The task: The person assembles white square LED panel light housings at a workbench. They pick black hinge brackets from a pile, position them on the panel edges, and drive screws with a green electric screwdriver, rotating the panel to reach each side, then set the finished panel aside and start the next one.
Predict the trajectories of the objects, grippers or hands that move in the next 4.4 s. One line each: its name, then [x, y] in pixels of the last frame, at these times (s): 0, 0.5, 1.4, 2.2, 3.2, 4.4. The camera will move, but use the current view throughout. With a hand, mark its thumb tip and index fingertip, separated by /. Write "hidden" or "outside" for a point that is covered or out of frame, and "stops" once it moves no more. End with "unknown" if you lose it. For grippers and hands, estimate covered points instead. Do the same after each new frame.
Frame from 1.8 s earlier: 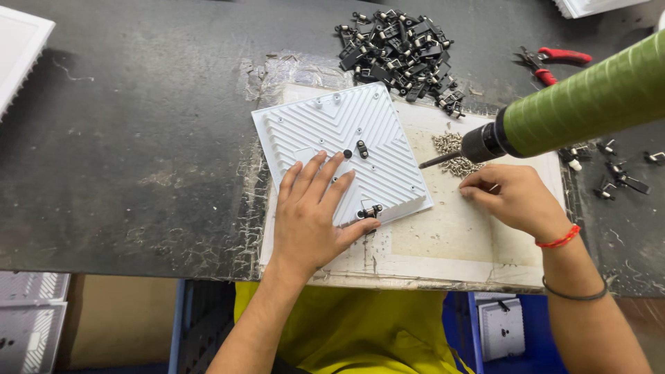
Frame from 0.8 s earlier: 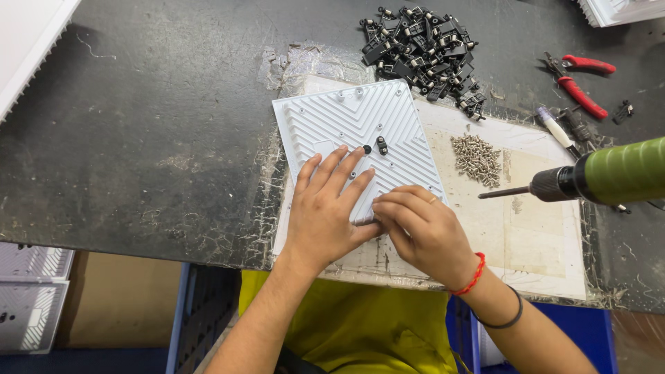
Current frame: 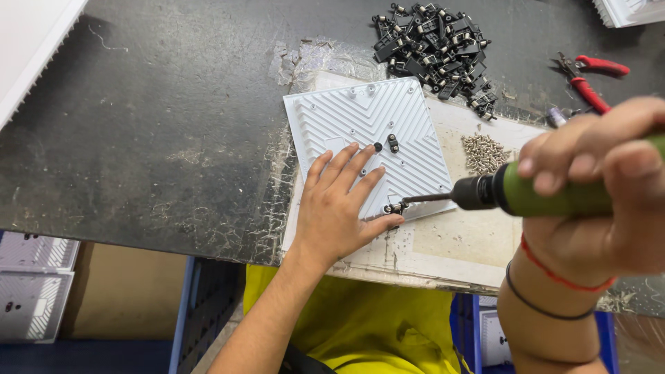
white square LED panel housing: [370, 152] [370, 152] [373, 155] [370, 151] [351, 176] [361, 162]
green electric screwdriver: [556, 189] [552, 206] [556, 246] [588, 179] [609, 181] [564, 198]
left hand: [399, 220]/[379, 171] [403, 220]/[380, 170] [409, 232]/[387, 178] [402, 216]/[397, 184] [356, 97]/[342, 96] [379, 240]/[361, 177]
right hand: [569, 180]/[589, 154] [581, 194]/[593, 174] [554, 229]/[582, 178] outside outside [546, 175]/[571, 150]

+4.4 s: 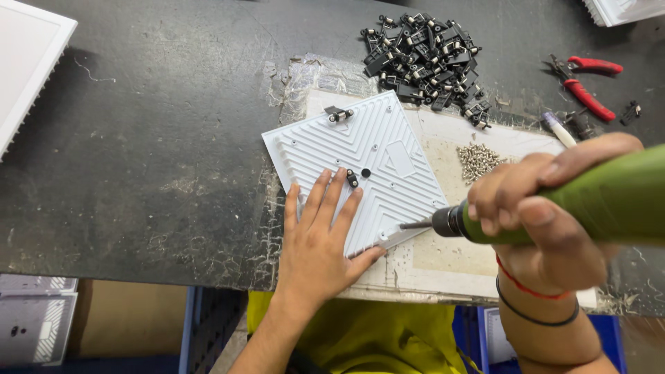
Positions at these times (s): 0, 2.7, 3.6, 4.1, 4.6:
green electric screwdriver: [561, 206] [567, 152] outside stops
black hinge bracket: hidden hidden [437, 95] [494, 177] [394, 237]
left hand: [379, 254]/[357, 192] [375, 262]/[358, 206] [367, 237]/[349, 181] [366, 239]/[349, 183] [396, 261]/[396, 236]
right hand: [541, 199]/[565, 171] [604, 151]/[596, 126] [429, 94]/[444, 83] [502, 170]/[504, 160] [405, 227]/[397, 235]

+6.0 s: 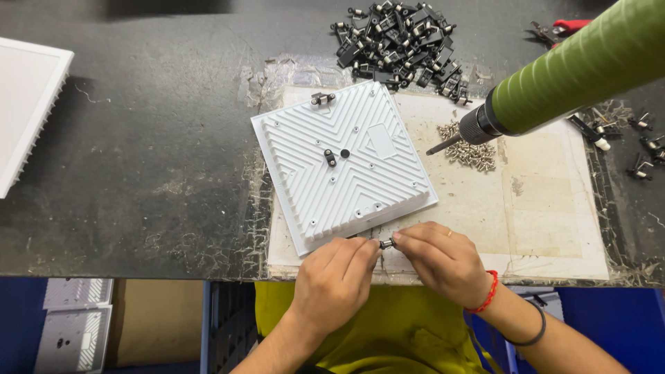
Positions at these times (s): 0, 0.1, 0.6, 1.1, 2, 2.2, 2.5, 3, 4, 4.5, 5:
green electric screwdriver: [566, 78] [566, 78] [566, 78] [566, 78] [566, 78] [566, 78] [566, 78] [566, 78] [566, 78] [566, 78] [547, 178]
black hinge bracket: [387, 244] [385, 243] [383, 242] [390, 259] [375, 221] [377, 215] [376, 214] [380, 211] [384, 208] stops
left hand: [375, 252]/[373, 243] [372, 253]/[371, 244] [367, 238]/[373, 249] [386, 269]/[382, 267] [360, 205]/[359, 199] [370, 213]/[359, 212] [375, 215]/[362, 215] [380, 214]/[367, 214] [384, 214]/[369, 212] [384, 212]/[369, 212] [386, 217]/[374, 219]
right hand: [405, 246]/[400, 236] [403, 246]/[398, 236] [400, 250]/[392, 242] [401, 264]/[402, 276] [377, 247]/[397, 242] [451, 210]/[450, 202] [471, 168]/[465, 159] [449, 172]/[451, 165] [399, 205]/[411, 205] [499, 171]/[512, 166] [547, 176]/[548, 181]

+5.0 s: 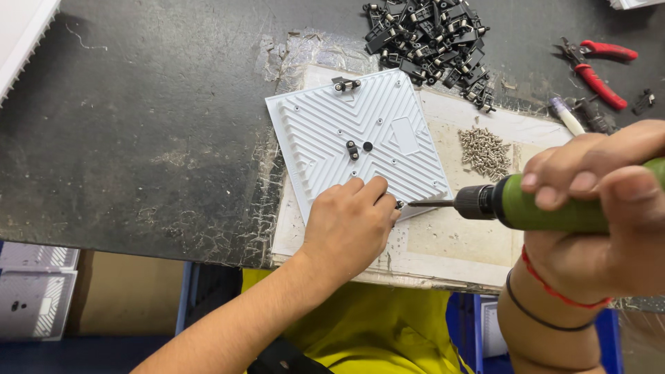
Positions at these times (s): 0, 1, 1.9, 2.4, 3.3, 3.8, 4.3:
green electric screwdriver: [566, 201] [536, 208] [621, 182] [634, 144] stops
left hand: [393, 217]/[381, 218] [389, 230]/[387, 227] [394, 218]/[376, 183] [390, 215]/[372, 181] [391, 219]/[376, 182] stops
right hand: [576, 201]/[576, 206] [614, 224]/[597, 240] outside/[591, 151] [469, 173]/[467, 166] [423, 219]/[427, 207] [390, 211]/[388, 201] [394, 220]/[387, 207]

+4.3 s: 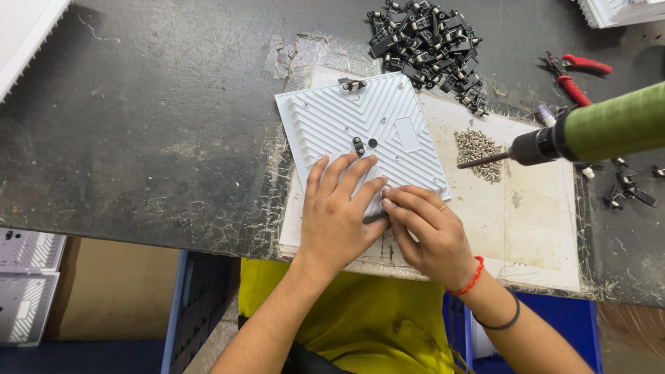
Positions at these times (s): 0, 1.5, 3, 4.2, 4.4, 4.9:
white square LED panel housing: [363, 148] [360, 144] [371, 228] outside outside outside
green electric screwdriver: [603, 129] [524, 202] [623, 151] outside [662, 136] [640, 154]
left hand: [386, 215]/[381, 180] [401, 223]/[372, 171] [369, 314]/[375, 271] outside outside outside
right hand: [394, 216]/[389, 202] [558, 224]/[598, 162] [631, 127]/outside [572, 159]/[619, 125] [556, 163]/[603, 126] [532, 175]/[569, 139]

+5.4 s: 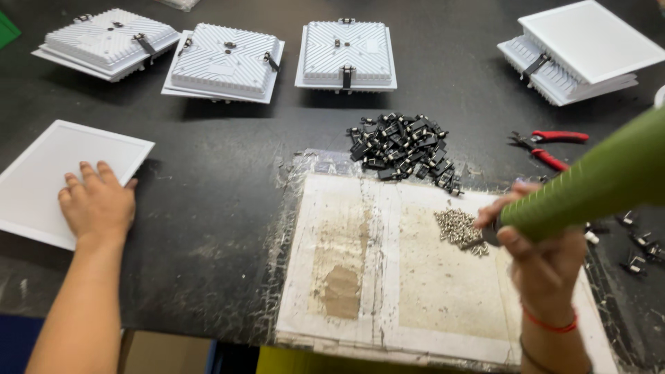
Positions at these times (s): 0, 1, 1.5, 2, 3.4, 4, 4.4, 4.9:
white square LED panel housing: [66, 183] [298, 263] [341, 259] [337, 245] [358, 236] [356, 237] [357, 242] [357, 242]
green electric screwdriver: [577, 192] [567, 192] [593, 208] [547, 224] [519, 252] [511, 237] [569, 248] [596, 199]
left hand: [141, 166]/[96, 142] [275, 192]/[281, 194] [382, 211]/[376, 199] [363, 316]/[353, 260] [391, 295]/[357, 242] [391, 297]/[356, 243] [358, 184]/[359, 178] [372, 156]/[366, 138]
right hand: [504, 228]/[517, 194] [559, 204]/[565, 174] [556, 223]/[562, 202] [523, 220]/[524, 212] [480, 238]/[493, 227] [455, 247]/[468, 231] [591, 294]/[539, 218] [550, 294]/[520, 274]

